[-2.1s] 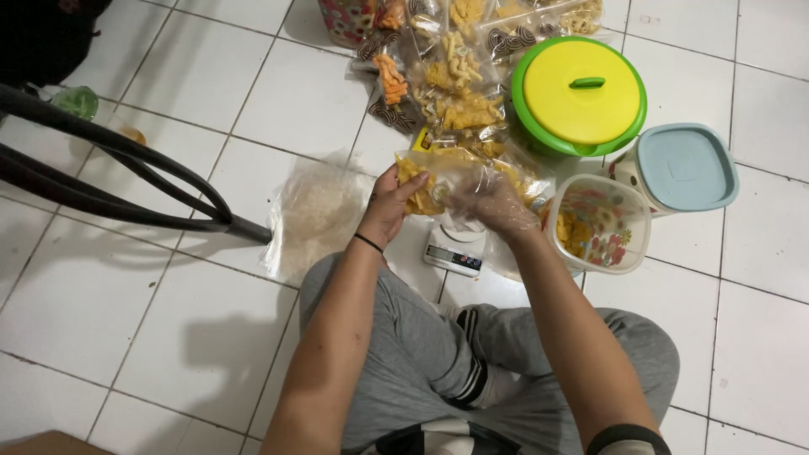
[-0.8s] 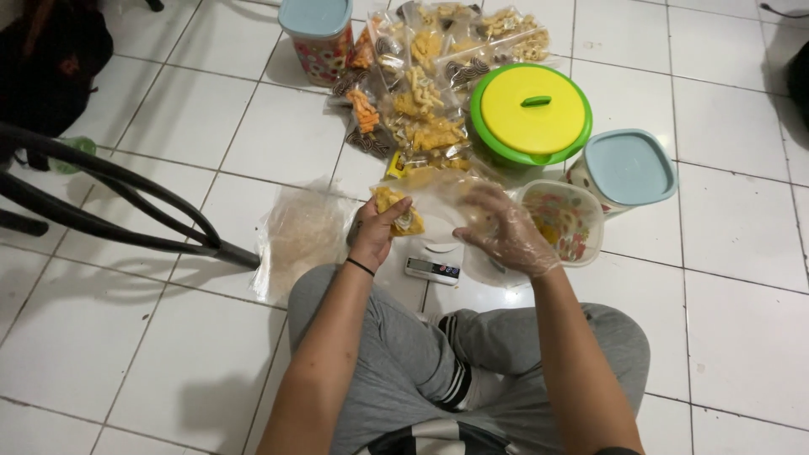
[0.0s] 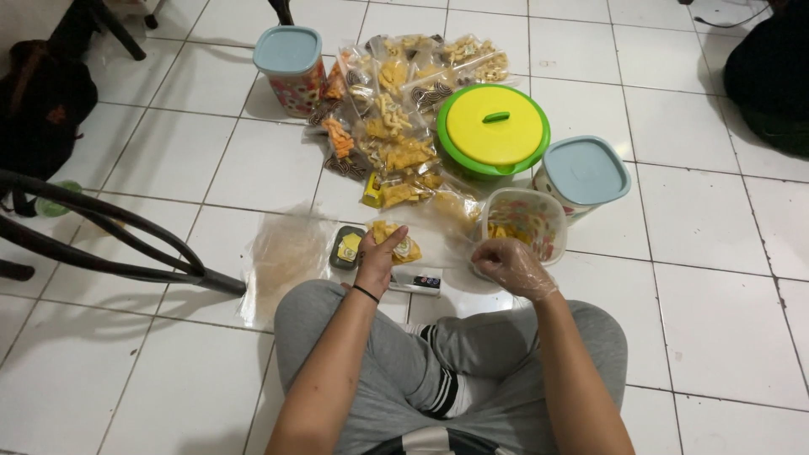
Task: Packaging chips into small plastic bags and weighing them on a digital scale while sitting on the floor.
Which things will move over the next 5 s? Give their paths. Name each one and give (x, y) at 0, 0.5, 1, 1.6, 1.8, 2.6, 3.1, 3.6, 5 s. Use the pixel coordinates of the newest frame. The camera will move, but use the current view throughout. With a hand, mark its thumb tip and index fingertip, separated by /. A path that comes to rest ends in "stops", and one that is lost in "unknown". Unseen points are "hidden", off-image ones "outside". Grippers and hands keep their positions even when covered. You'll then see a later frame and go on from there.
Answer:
small clear plastic bag of yellow chips: (404, 243) (410, 245) (449, 267) (447, 273) (454, 273) (456, 276) (451, 276) (446, 275) (446, 281)
left hand: (407, 228)/(392, 227) (409, 229)/(397, 231) (439, 248)/(422, 227) (440, 250)/(443, 252) (443, 266)/(446, 266) (453, 275)/(452, 269) (441, 266)/(441, 267) (437, 251)/(443, 258) (438, 260)/(442, 262)
right hand: (479, 269)/(476, 262) (462, 261)/(465, 232) (477, 244)/(471, 244) (472, 261)/(470, 255) (476, 258)/(475, 253) (473, 262)/(472, 256) (482, 253)/(474, 253) (469, 261)/(472, 254) (475, 255)/(475, 249)

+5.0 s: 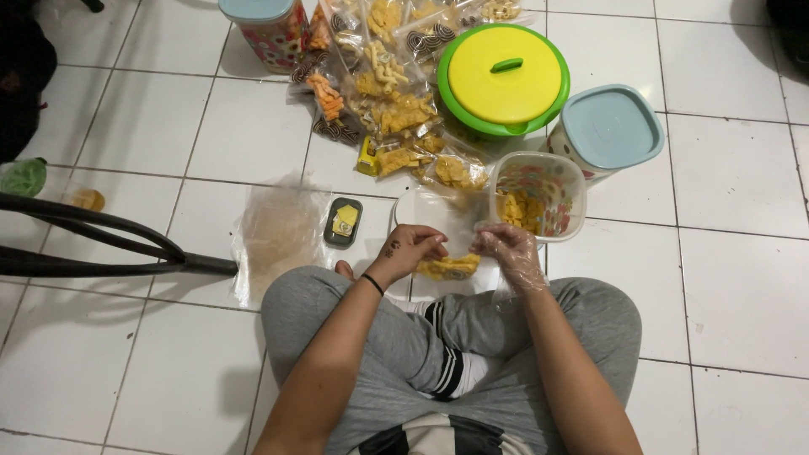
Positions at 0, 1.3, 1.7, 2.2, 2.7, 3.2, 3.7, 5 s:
small clear plastic bag of yellow chips: (450, 262) (447, 243) (439, 248) (434, 251) (433, 249) (433, 251) (432, 251) (426, 256)
left hand: (441, 239)/(445, 241) (422, 205)/(426, 217) (422, 205)/(426, 216) (426, 209)/(424, 218) (421, 208)/(422, 219) (423, 209)/(424, 223) (420, 209)/(422, 222) (426, 218)/(426, 230)
right hand: (481, 234)/(481, 227) (482, 222)/(480, 221) (499, 214)/(502, 207) (482, 229)/(481, 221) (491, 237)/(496, 218) (477, 244)/(476, 225) (482, 246)/(479, 232) (476, 253)/(476, 254)

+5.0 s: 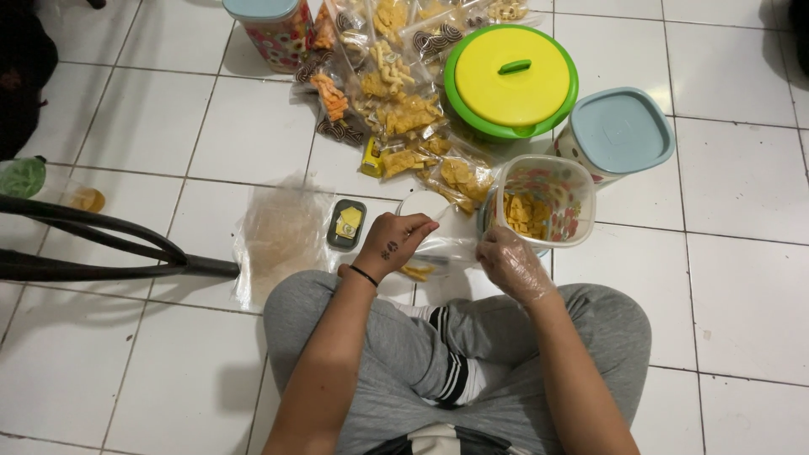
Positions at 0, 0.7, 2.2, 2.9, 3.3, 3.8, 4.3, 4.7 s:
small clear plastic bag of yellow chips: (430, 259) (424, 260) (471, 248) (452, 247) (457, 251) (462, 247) stops
left hand: (430, 221)/(430, 234) (418, 203)/(414, 224) (436, 221)/(444, 214) (431, 222)/(440, 217) (427, 227)/(439, 223) (442, 233)/(445, 224) (444, 232)/(443, 216) (435, 223)/(441, 218)
right hand: (481, 256)/(480, 257) (470, 255)/(470, 258) (507, 220)/(500, 223) (487, 239)/(483, 233) (499, 239)/(492, 230) (491, 241)/(494, 226) (497, 240)/(497, 232) (498, 238)/(498, 231)

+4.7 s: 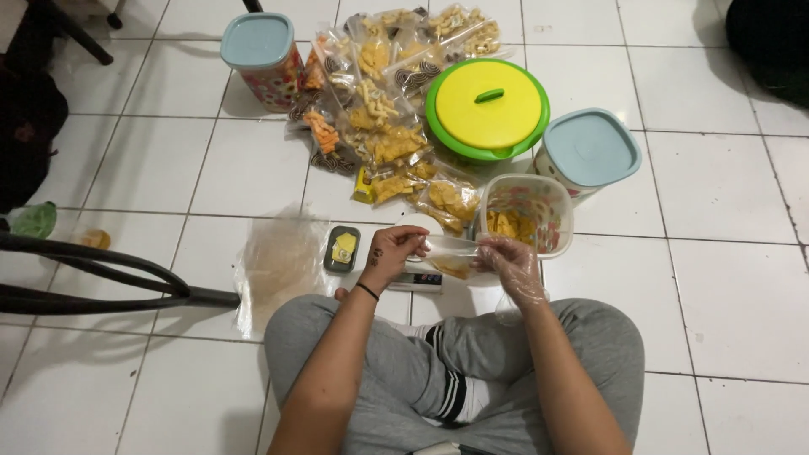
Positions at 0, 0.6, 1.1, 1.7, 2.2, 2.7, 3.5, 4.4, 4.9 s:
small clear plastic bag of yellow chips: (450, 259) (445, 256) (446, 257) (438, 257) (440, 259) (433, 257) (427, 257) (413, 278) (413, 272)
left hand: (423, 238)/(428, 233) (410, 232)/(420, 228) (418, 242)/(419, 233) (409, 237)/(416, 235) (413, 239)/(415, 233) (404, 244)/(410, 235) (400, 245)/(406, 239) (404, 259)/(405, 255) (367, 218)/(364, 214)
right hand: (483, 249)/(483, 242) (486, 252)/(481, 239) (479, 252)/(480, 240) (482, 251)/(479, 244) (475, 250)/(474, 241) (468, 256)/(466, 246) (461, 258)/(459, 248) (434, 265)/(434, 260) (436, 256)/(435, 255)

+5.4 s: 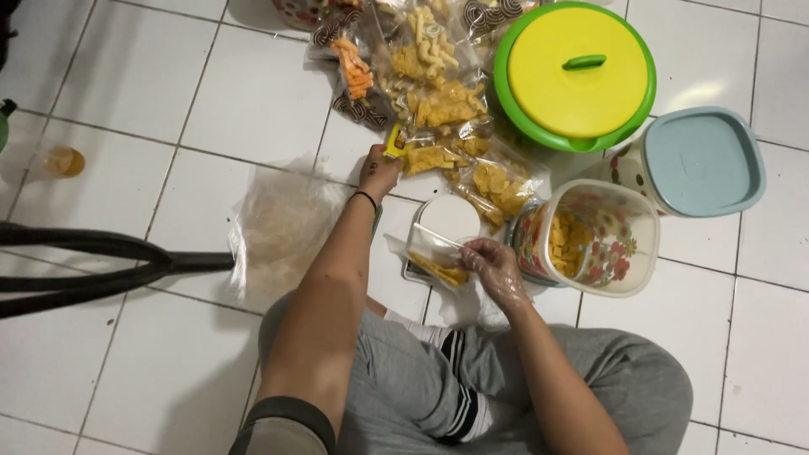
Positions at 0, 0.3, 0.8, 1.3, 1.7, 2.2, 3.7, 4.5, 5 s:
small clear plastic bag of yellow chips: (436, 262) (434, 260) (434, 262) (439, 263) (433, 265) (436, 261) (468, 269) (473, 272) (472, 277)
left hand: (398, 157)/(385, 149) (396, 155)/(395, 156) (393, 159)/(397, 157) (383, 172)/(384, 173) (381, 174)/(384, 175) (377, 169)/(382, 171) (460, 244)/(448, 207) (468, 254)/(473, 251) (471, 261)/(470, 261)
right hand: (461, 251)/(460, 249) (456, 252)/(455, 250) (458, 252)/(456, 251) (460, 253)/(458, 252) (458, 256)/(455, 255) (458, 253)/(455, 251) (481, 255)/(481, 246) (481, 260)/(481, 249) (476, 269)/(476, 261)

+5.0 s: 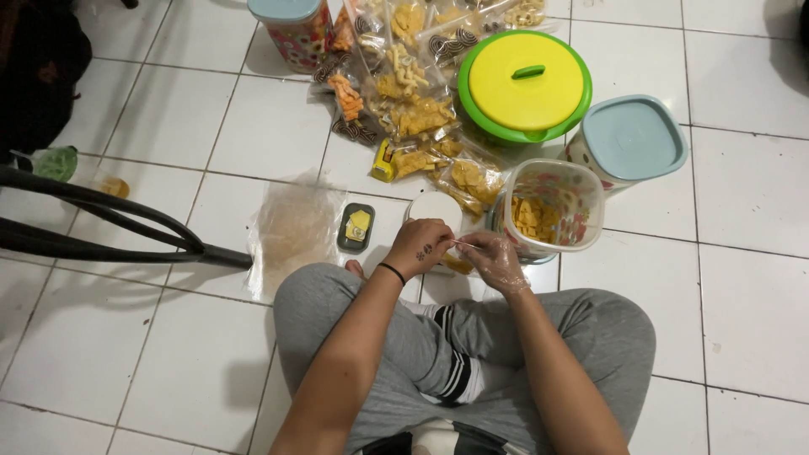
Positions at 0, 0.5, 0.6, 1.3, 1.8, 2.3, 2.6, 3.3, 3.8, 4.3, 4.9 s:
small clear plastic bag of yellow chips: (454, 258) (452, 259) (451, 261) (451, 252) (450, 254) (450, 253) (452, 256) (450, 254) (450, 251) (443, 248) (468, 165)
left hand: (451, 241)/(451, 243) (444, 242)/(446, 243) (445, 240)/(447, 240) (432, 234)/(445, 223) (434, 230)/(439, 222) (434, 233)/(439, 223) (435, 232)/(442, 225) (435, 233)/(439, 227) (431, 234)/(441, 227) (428, 222)/(441, 220) (411, 189)/(401, 155)
right hand: (458, 252)/(458, 245) (474, 246)/(474, 244) (478, 244)/(478, 240) (487, 249)/(485, 233) (485, 244)/(487, 234) (484, 247)/(487, 231) (486, 243)/(488, 234) (484, 247)/(484, 237) (487, 247)/(482, 241) (456, 251)/(457, 240) (489, 164)/(487, 169)

